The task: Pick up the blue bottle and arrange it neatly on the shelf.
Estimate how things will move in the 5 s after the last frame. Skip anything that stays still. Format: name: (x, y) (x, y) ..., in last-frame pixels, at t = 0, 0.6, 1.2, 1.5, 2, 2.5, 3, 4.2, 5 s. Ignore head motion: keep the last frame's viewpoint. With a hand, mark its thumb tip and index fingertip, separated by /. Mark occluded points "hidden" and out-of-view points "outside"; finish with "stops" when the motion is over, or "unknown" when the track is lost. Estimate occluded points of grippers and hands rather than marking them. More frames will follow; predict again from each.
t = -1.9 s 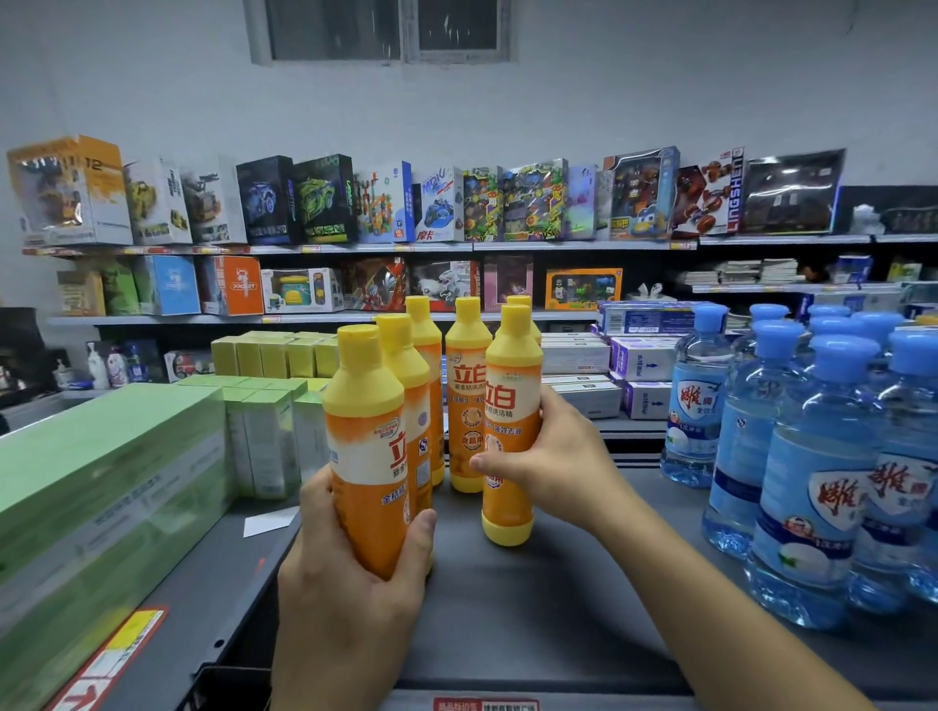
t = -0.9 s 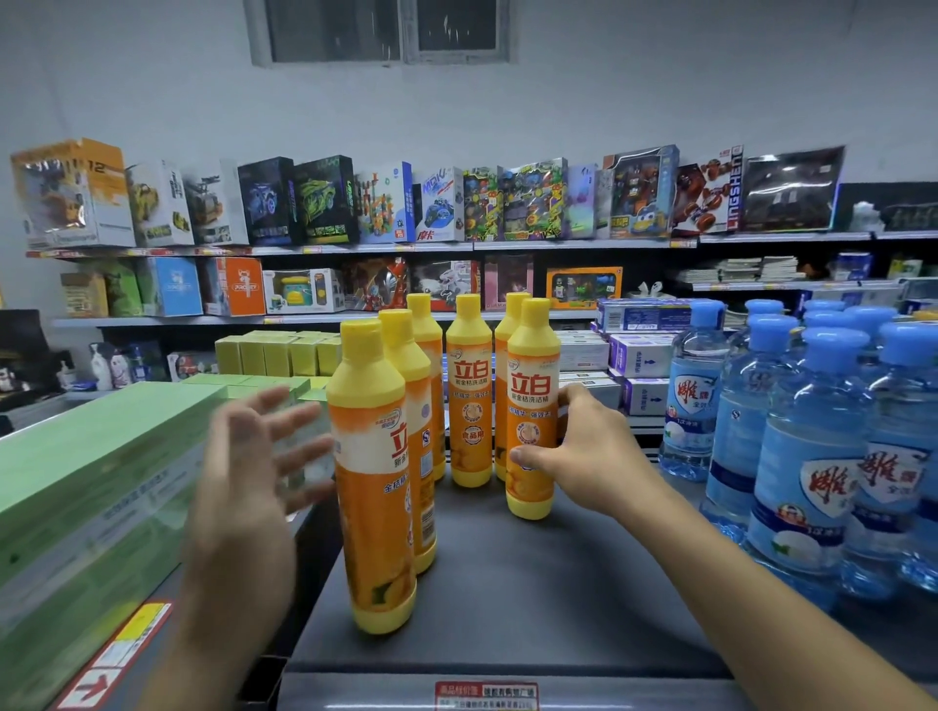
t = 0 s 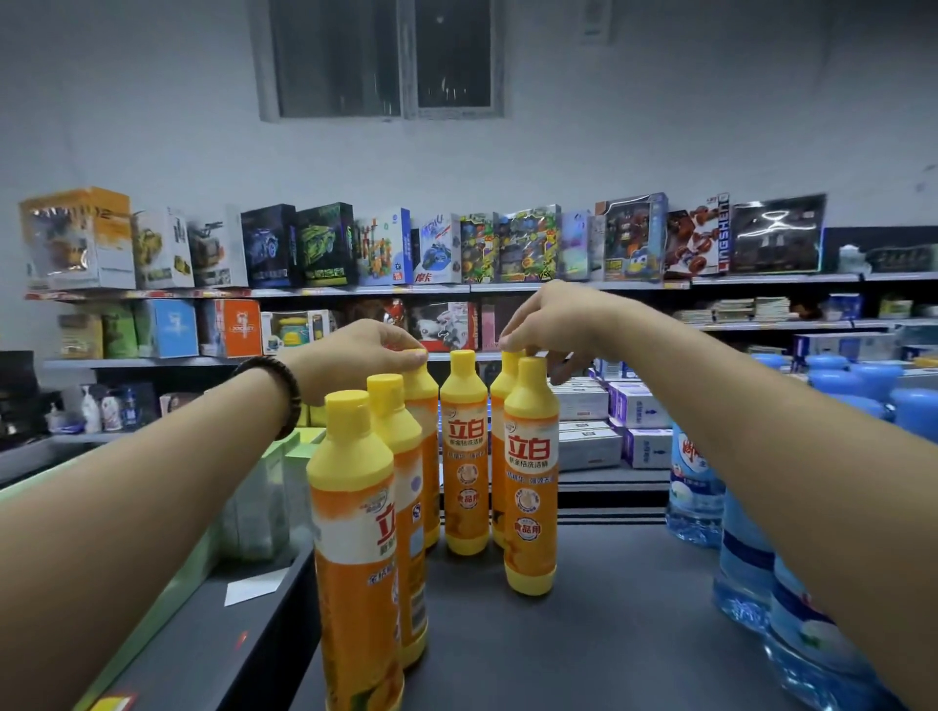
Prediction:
orange dish soap bottle with yellow cap: (356, 564) (356, 564) (356, 564) (356, 564) (356, 564) (356, 564) (360, 557) (349, 542) (372, 512)
orange dish soap bottle with yellow cap: (407, 513) (407, 513) (407, 513) (407, 513) (407, 513) (407, 513) (407, 513) (423, 528) (456, 497)
orange dish soap bottle with yellow cap: (425, 447) (423, 451) (426, 449) (425, 451) (411, 460) stops
left hand: (430, 351)/(429, 353) (421, 356)/(417, 362) (428, 356)/(424, 360) (432, 366)/(426, 361) (364, 425)/(364, 416) (312, 466)/(340, 466) (413, 618)/(354, 542) (396, 588)/(344, 524) (402, 549)/(368, 494)
right hand: (506, 346)/(508, 348) (508, 356)/(504, 356) (504, 357)/(503, 355) (496, 339)/(505, 344) (492, 506)/(545, 467) (500, 512)/(535, 464) (425, 570)/(427, 508) (394, 588)/(414, 518) (433, 558)/(474, 503)

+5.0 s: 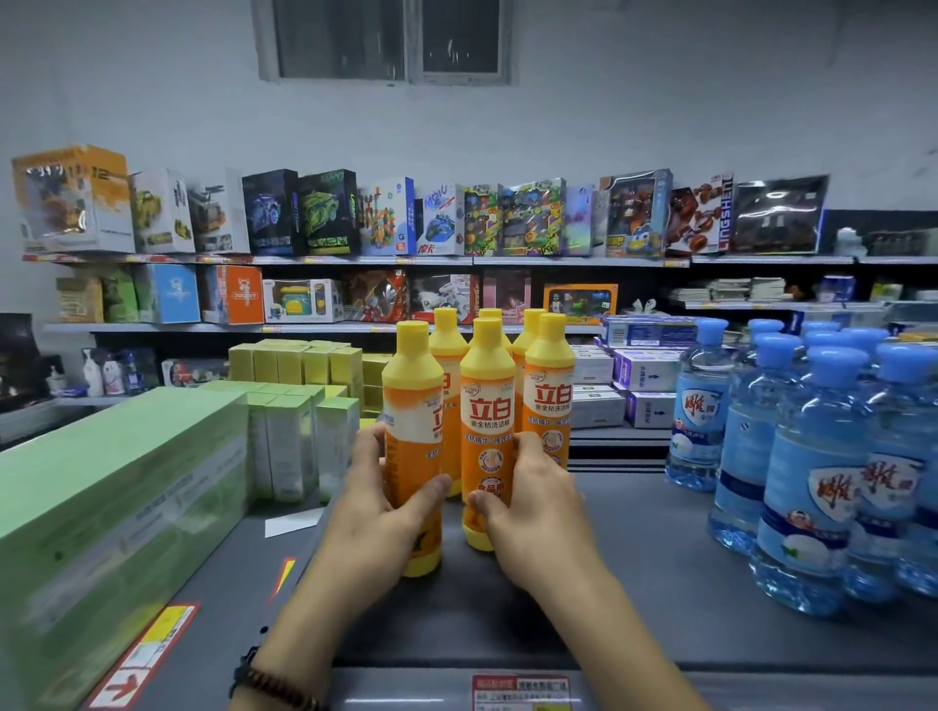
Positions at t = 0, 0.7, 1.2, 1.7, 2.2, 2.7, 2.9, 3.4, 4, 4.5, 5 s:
orange dish soap bottle with yellow cap: (413, 447) (417, 440) (412, 442) (412, 442) (412, 442) (412, 442) (412, 442) (417, 438) (437, 423) (444, 420) (446, 418)
orange dish soap bottle with yellow cap: (488, 435) (488, 432) (488, 431) (488, 430) (498, 422) stops
left hand: (444, 476)/(412, 430) (445, 487)/(396, 426) (524, 322)/(515, 290) (499, 329)/(503, 331) (510, 320)/(513, 318) (501, 291)/(497, 283) (453, 272)/(438, 254) (445, 418)/(420, 385) (452, 424)/(430, 381) (445, 431)/(438, 386) (458, 443)/(438, 390)
right hand: (468, 487)/(503, 442) (473, 486)/(510, 441) (471, 502)/(514, 456) (451, 559)/(473, 493) (448, 543)/(487, 476) (446, 532)/(475, 478) (419, 514)/(449, 458) (419, 511)/(442, 474) (527, 443)/(580, 395) (530, 460)/(545, 418) (532, 460)/(544, 422)

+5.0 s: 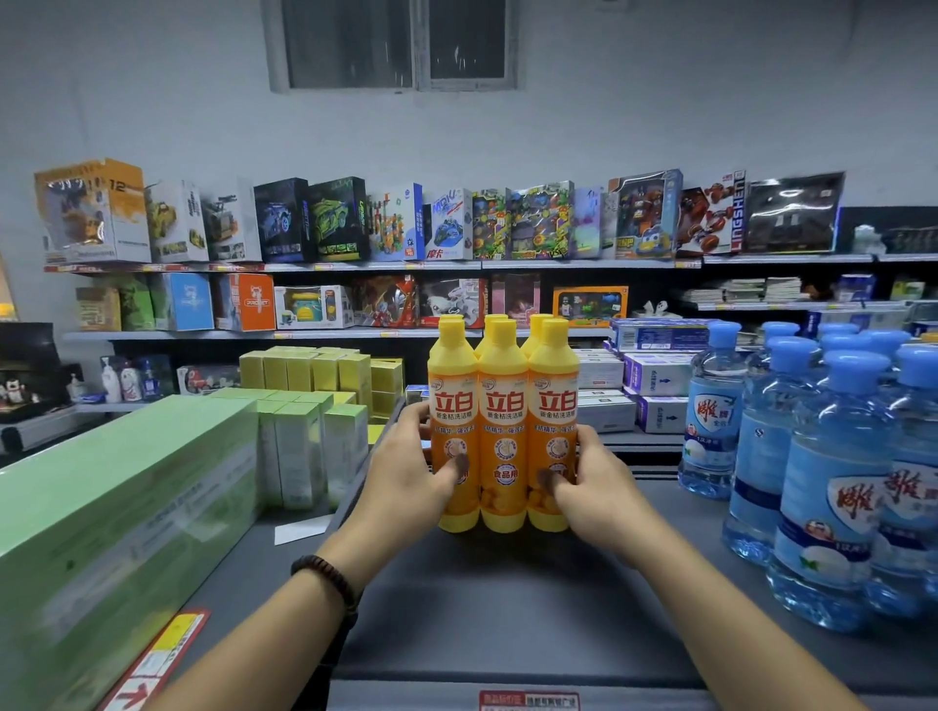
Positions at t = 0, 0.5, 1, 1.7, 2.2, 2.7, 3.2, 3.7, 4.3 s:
clear blue detergent bottle: hidden hidden hidden hidden hidden hidden (852, 382) (878, 378) (866, 382)
left hand: (465, 451)/(444, 397) (463, 459)/(439, 396) (585, 483)/(543, 423) outside (922, 325)/(918, 320) (873, 349)/(850, 350) (819, 347)/(808, 343) (831, 351)/(840, 348) (788, 361)/(771, 349)
right hand: (540, 468)/(551, 429) (540, 466)/(550, 426) (652, 494)/(654, 477) outside outside (868, 330)/(880, 333) (856, 313)/(856, 315) (849, 329)/(846, 327) (821, 338)/(771, 316)

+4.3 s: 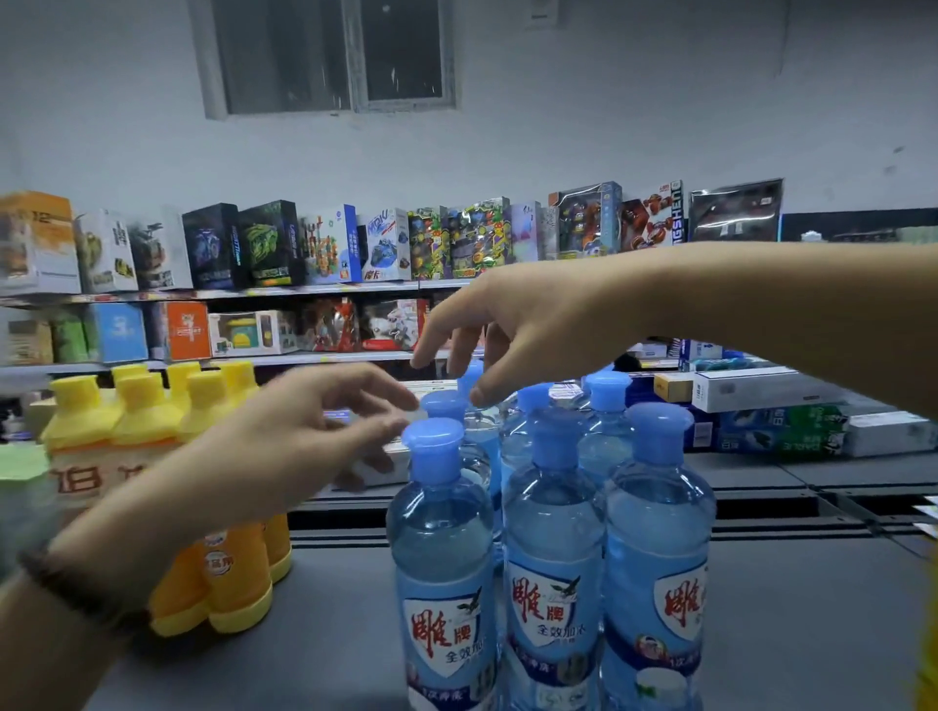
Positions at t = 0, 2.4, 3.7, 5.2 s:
clear blue detergent bottle: (443, 594) (439, 583) (439, 589) (462, 536)
clear blue detergent bottle: (554, 575) (554, 575) (544, 570) (552, 546)
clear blue detergent bottle: (658, 572) (647, 566) (635, 538) (646, 548)
left hand: (401, 429)/(420, 407) (594, 696)/(460, 570) outside/(492, 579) (486, 635)/(445, 550)
right hand: (469, 393)/(422, 365) (634, 673)/(672, 593) (615, 649)/(660, 602) (525, 640)/(605, 587)

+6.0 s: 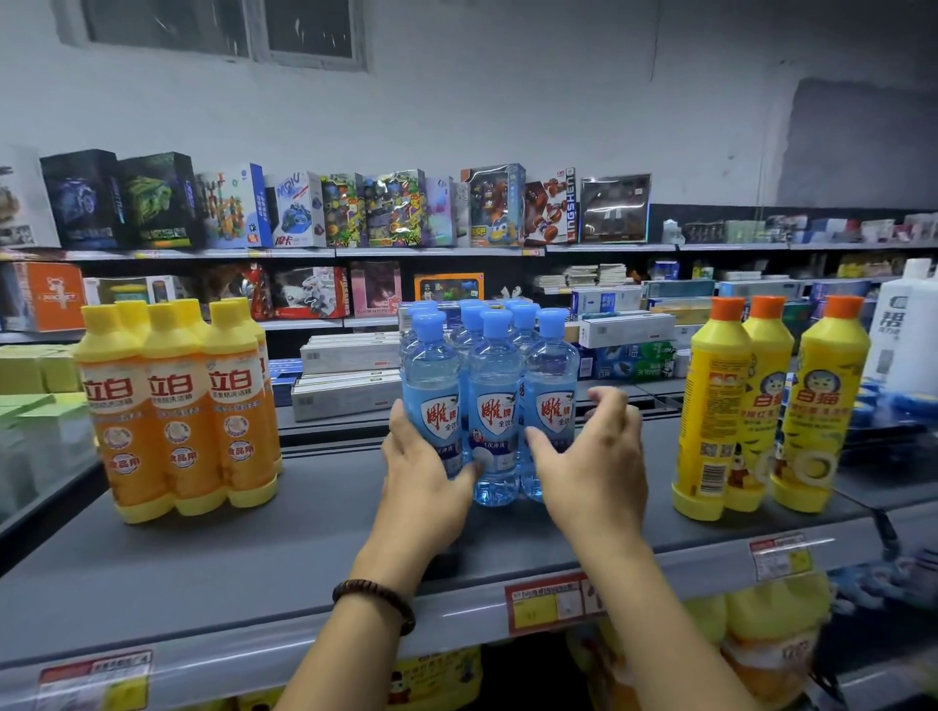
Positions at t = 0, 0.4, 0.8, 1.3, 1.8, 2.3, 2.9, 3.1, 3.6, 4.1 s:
yellow detergent bottle with orange cap: (821, 405) (821, 405) (821, 405) (821, 405) (821, 405) (811, 402) (790, 401) (790, 401) (791, 402) (805, 402)
left hand: (482, 458)/(410, 396) (457, 450)/(425, 393) (471, 454)/(420, 390) (630, 498)/(615, 461) (766, 465)/(720, 417) (764, 457)/(706, 407) (770, 465)/(716, 416) (767, 462)/(716, 413) (747, 459)/(725, 416) (758, 466)/(727, 424)
right hand: (529, 430)/(587, 394) (538, 433)/(559, 398) (537, 443)/(567, 406) (691, 493)/(700, 481) (834, 457)/(886, 430) (791, 462)/(824, 431) (786, 461)/(785, 427) (781, 462)/(785, 423) (781, 458)/(785, 425) (800, 410)/(782, 371)

